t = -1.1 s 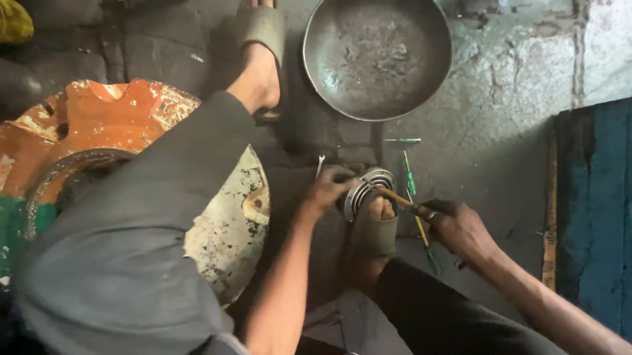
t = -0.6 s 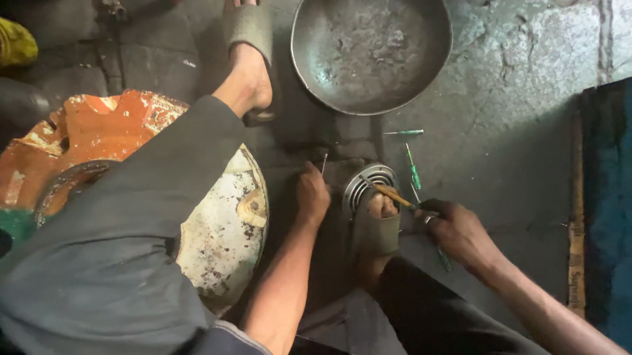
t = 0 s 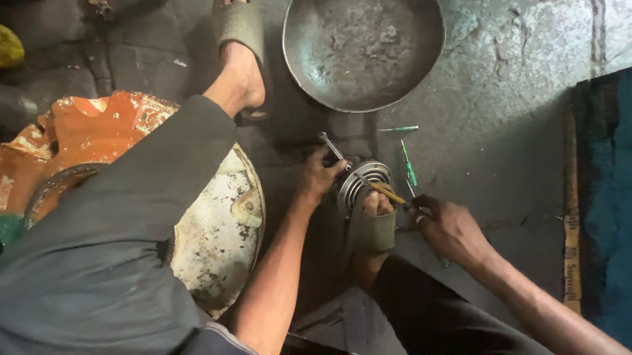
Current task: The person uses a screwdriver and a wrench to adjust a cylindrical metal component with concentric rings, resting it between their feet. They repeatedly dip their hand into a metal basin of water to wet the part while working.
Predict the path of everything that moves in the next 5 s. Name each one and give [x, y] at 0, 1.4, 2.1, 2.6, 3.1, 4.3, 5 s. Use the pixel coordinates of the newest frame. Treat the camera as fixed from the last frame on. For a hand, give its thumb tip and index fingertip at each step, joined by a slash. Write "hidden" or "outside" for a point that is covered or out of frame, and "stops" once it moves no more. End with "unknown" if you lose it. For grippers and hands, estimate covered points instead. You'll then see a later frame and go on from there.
left hand: [345, 162]/[339, 153] [332, 152]/[333, 157] [339, 152]/[341, 156] stops
right hand: [414, 211]/[413, 204] [420, 229]/[407, 190] [422, 212]/[415, 199] [425, 215]/[413, 200] [425, 220]/[420, 199] [412, 216]/[415, 191] [407, 205]/[414, 204]

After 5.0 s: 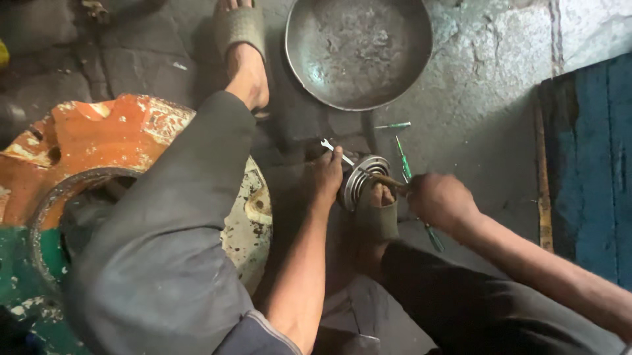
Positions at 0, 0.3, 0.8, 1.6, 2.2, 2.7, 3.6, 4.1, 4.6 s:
small silver wrench: [338, 152] [338, 152] [337, 151] [331, 158] [318, 171] [335, 153] [354, 148] [363, 161] [368, 162]
large screwdriver with yellow shaft and dark handle: [400, 186] [396, 185] [396, 185] [396, 187] [382, 196] [396, 178] [406, 192] [417, 218] [418, 213]
cylindrical metal component with concentric rings: [366, 182] [366, 182] [366, 182] [366, 182] [366, 182] [366, 182] [367, 192] [365, 211] [365, 214]
left hand: [338, 148]/[340, 154] [347, 155]/[350, 156] [347, 159]/[344, 158] [336, 153]/[340, 161] [323, 165]/[327, 172] [342, 144]/[339, 155] [366, 150]/[358, 153] [375, 166]/[362, 169] [377, 164]/[366, 163]
right hand: [411, 194]/[416, 193] [415, 206]/[415, 189] [412, 206]/[414, 196] [408, 203]/[408, 201] [401, 211]/[401, 207] [410, 185]/[409, 180] [417, 207]/[420, 206] [429, 237]/[433, 233] [438, 234]/[437, 232]

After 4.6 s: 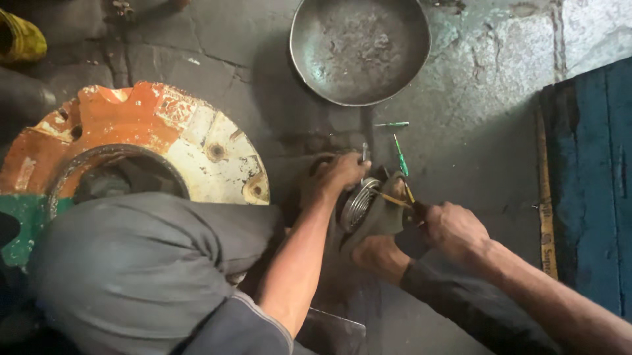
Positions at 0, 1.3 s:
small silver wrench: [364, 158] [346, 177]
left hand: [372, 159]/[363, 159] [355, 174]/[347, 176]

